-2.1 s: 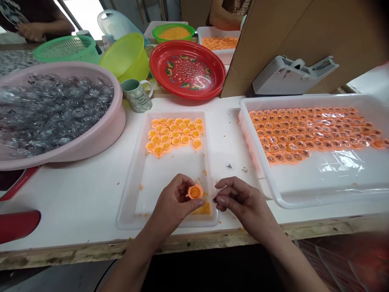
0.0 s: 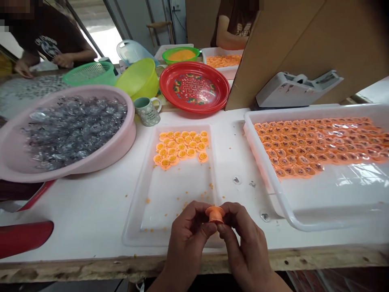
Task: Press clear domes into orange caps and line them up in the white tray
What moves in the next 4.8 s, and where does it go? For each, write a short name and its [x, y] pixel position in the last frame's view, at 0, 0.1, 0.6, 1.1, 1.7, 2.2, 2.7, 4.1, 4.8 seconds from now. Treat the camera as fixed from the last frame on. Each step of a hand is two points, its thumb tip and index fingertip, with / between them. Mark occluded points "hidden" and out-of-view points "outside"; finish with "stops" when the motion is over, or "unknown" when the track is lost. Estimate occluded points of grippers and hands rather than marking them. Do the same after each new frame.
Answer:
orange cap: [215, 214] [212, 210] [343, 169] hidden hidden hidden hidden hidden hidden
orange cap: [165, 164] [165, 164] [170, 167] [175, 171] [192, 207] [211, 220] [214, 216] [220, 224] [220, 226]
clear dome: [215, 221] [212, 217] [344, 168] hidden hidden hidden hidden hidden hidden
clear dome: [265, 216] [265, 216] [265, 216] [265, 216] [245, 212] [232, 218] [234, 214] [221, 230] [224, 230]
right hand: [222, 222]/[219, 217] [219, 219]/[216, 214] [343, 161]/[346, 165] [348, 161]/[348, 164] [262, 238]/[240, 226] [238, 223]/[231, 213] [236, 215]/[237, 210] [229, 230]/[228, 234] [226, 227]/[230, 231]

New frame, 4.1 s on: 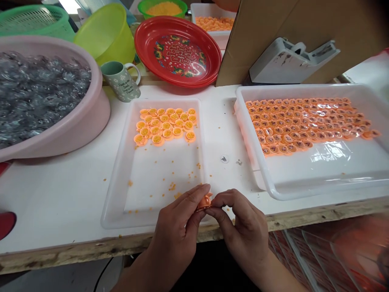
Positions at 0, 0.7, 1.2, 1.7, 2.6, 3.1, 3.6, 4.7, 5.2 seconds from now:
orange cap: [205, 201] [202, 204] [199, 204] [204, 204] [203, 197] [347, 143] hidden hidden hidden
orange cap: [139, 140] [139, 140] [139, 140] [139, 140] [139, 140] [142, 150] [144, 158] [202, 188] [205, 190]
clear dome: [206, 206] [210, 206] [206, 210] [207, 210] [205, 203] [326, 146] hidden hidden hidden
clear dome: [224, 159] [224, 159] [224, 159] [224, 159] [224, 159] [224, 159] [224, 159] [210, 190] [209, 195]
left hand: [204, 206]/[214, 190] [207, 208]/[216, 190] [202, 210]/[211, 194] [206, 214]/[212, 197] [197, 205]/[204, 195] unknown
right hand: [214, 206]/[212, 210] [211, 203]/[214, 207] [213, 209]/[212, 212] [217, 209]/[213, 213] [202, 203]/[198, 199] [344, 128]/[340, 134] unknown

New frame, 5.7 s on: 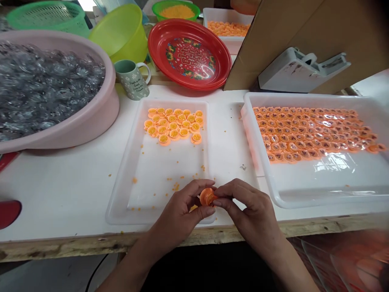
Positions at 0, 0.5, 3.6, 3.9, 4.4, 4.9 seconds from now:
small white tray: [164, 161] [164, 161] [164, 161] [164, 161] [164, 161] [180, 163]
left hand: [214, 204]/[217, 188] [207, 207]/[221, 191] [161, 191]/[156, 189] [161, 190]/[156, 187] [146, 198]/[153, 188] [134, 189]/[127, 168]
right hand: [217, 198]/[213, 199] [221, 208]/[211, 203] [245, 219]/[245, 224] [260, 215]/[250, 202] unknown

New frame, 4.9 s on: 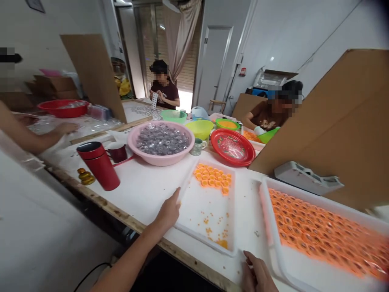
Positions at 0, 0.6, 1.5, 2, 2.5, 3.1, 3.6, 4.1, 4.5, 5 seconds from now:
orange cap: hidden hidden hidden [209, 180] [209, 180] [209, 180] [209, 180] [208, 182] [208, 183] [212, 206]
handful of clear domes: hidden hidden [177, 147] hidden hidden [249, 241] [248, 224] stops
clear dome: hidden hidden hidden hidden hidden hidden hidden hidden [239, 238] [244, 223]
small white tray: [208, 203] [203, 195] stops
left hand: [177, 202]/[179, 187] [177, 197]/[177, 183] [182, 139]/[180, 137] unknown

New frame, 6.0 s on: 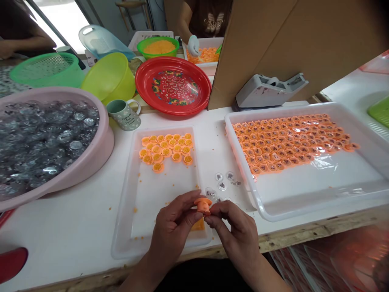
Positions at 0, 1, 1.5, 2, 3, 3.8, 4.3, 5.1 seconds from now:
orange cap: [158, 167] [158, 167] [157, 167] [156, 167] [189, 192] [186, 202] [185, 202] [191, 198]
clear dome: [204, 212] [215, 205] hidden hidden hidden hidden hidden hidden
clear dome: hidden hidden hidden hidden [218, 207] [199, 204] [197, 202] [200, 200]
left hand: [200, 211]/[202, 197] [214, 203]/[215, 194] unknown
right hand: [209, 213]/[211, 214] [221, 212]/[217, 202] unknown

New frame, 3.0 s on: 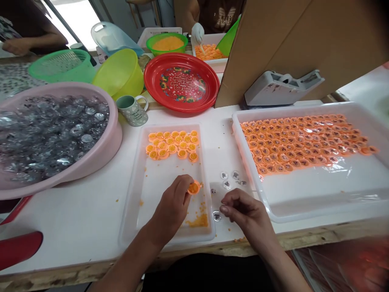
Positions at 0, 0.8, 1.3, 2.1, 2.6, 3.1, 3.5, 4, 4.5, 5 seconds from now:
orange cap: [194, 188] [190, 198] [190, 198] [195, 195] [194, 195] [196, 190] [201, 191] [204, 194] [206, 192] [204, 195]
clear dome: [222, 204] [204, 200] [202, 198] [205, 196] [207, 195] [211, 189] [206, 193] [206, 199] [207, 197] [205, 200]
left hand: [185, 192]/[194, 185] [194, 206]/[194, 192] [189, 198]/[193, 190] [195, 195]/[198, 188] [193, 195]/[197, 188] [193, 188]/[198, 183] [197, 191]/[200, 184] [208, 204]/[206, 194] [207, 203]/[206, 191] [205, 201]/[200, 186]
right hand: [219, 205]/[222, 205] [205, 202]/[206, 198] [202, 200]/[201, 192] [208, 195]/[211, 190] [208, 195]/[207, 188] [213, 192]/[212, 189] [208, 193]/[210, 191] [209, 200]/[210, 204] stops

